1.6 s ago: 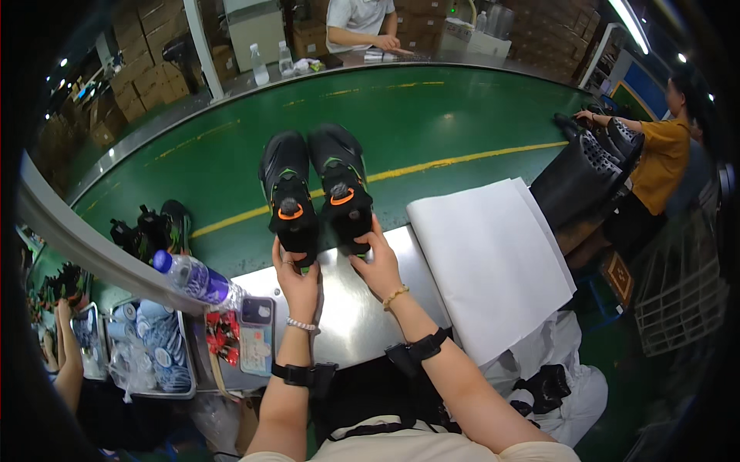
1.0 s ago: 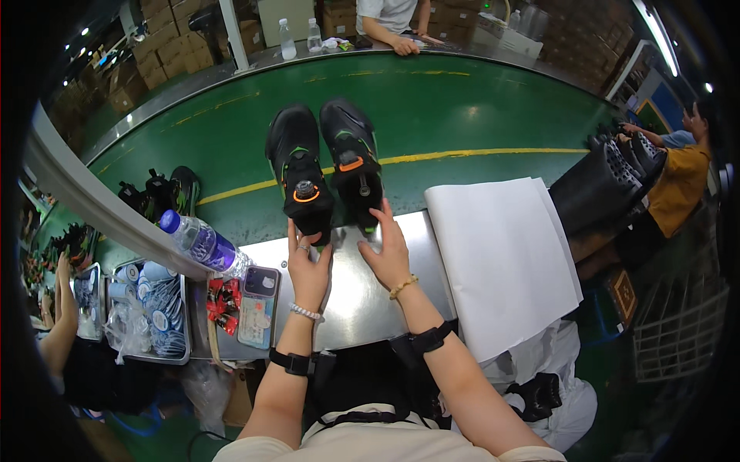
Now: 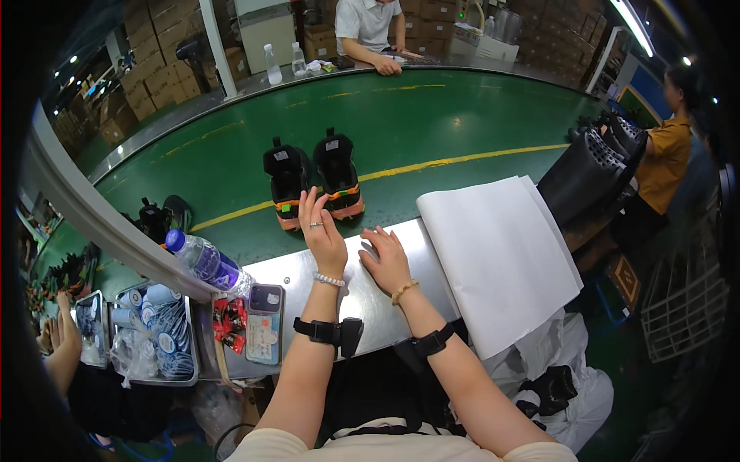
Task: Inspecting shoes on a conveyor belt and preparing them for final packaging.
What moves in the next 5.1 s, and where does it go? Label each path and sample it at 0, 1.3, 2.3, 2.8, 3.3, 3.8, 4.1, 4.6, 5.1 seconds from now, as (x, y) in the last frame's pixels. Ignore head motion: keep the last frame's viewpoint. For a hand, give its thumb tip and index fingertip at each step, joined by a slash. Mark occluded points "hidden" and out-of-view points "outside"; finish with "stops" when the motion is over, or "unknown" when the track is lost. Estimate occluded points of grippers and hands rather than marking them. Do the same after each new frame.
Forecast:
left hand: (325, 210)/(327, 197) (329, 209)/(336, 221) (308, 207)/(315, 222) (313, 208)/(315, 230) (354, 219)/(352, 222) (356, 220)/(358, 222) (358, 218)/(359, 221) (355, 214)/(362, 217) (335, 205)/(341, 209)
right hand: (361, 253)/(364, 238) (365, 249)/(365, 239) (365, 250)/(364, 250) (364, 251)/(364, 249) (360, 248)/(361, 245) (359, 250)/(358, 246) (359, 247)/(359, 244) (351, 241)/(352, 236) (347, 236)/(351, 232)

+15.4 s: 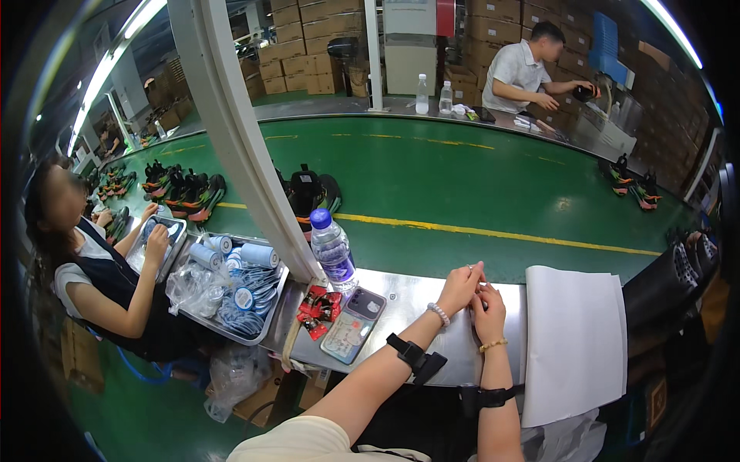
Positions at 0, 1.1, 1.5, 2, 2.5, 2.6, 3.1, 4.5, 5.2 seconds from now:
left hand: (480, 263)/(480, 281) (497, 278)/(489, 289) (487, 276)/(482, 277) (467, 258)/(469, 275) (460, 253)/(460, 265) (461, 250)/(463, 261) (468, 247)/(469, 264) (453, 250)/(463, 268) (448, 238)/(455, 253)
right hand: (474, 297)/(474, 298) (478, 297)/(480, 290) (474, 298)/(479, 287) (467, 292)/(473, 285) (466, 285)/(466, 283) (468, 281)/(468, 277) (466, 273)/(466, 274) (470, 295)/(470, 293) (463, 288)/(463, 290)

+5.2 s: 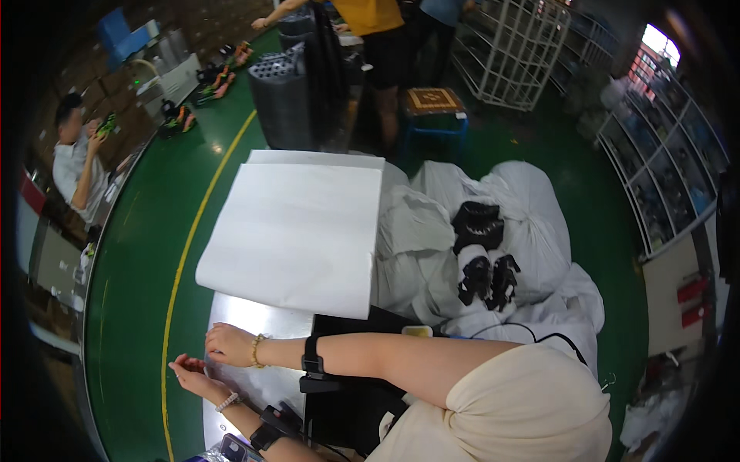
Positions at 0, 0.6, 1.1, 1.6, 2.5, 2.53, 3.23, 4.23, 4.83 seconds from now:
black sneaker with orange and green trim: (106, 126) (106, 126) (106, 126) (106, 126) (106, 126) (106, 126) (179, 217) (171, 300) (175, 312)
left hand: (168, 361)/(183, 355) (167, 362)/(179, 353) (167, 359)/(179, 351) (169, 358)/(183, 351) (180, 353)/(197, 347) (181, 354)/(198, 347) (186, 338)/(202, 337) (171, 319)/(165, 317) (152, 295)/(145, 289)
right hand: (214, 357)/(218, 355) (210, 356)/(215, 355) (208, 354)/(213, 354) (211, 356)/(213, 355) (219, 355)/(219, 352) (219, 355)/(218, 352) (149, 250)/(146, 226) (273, 46)/(283, 23) (299, 54)/(313, 41)

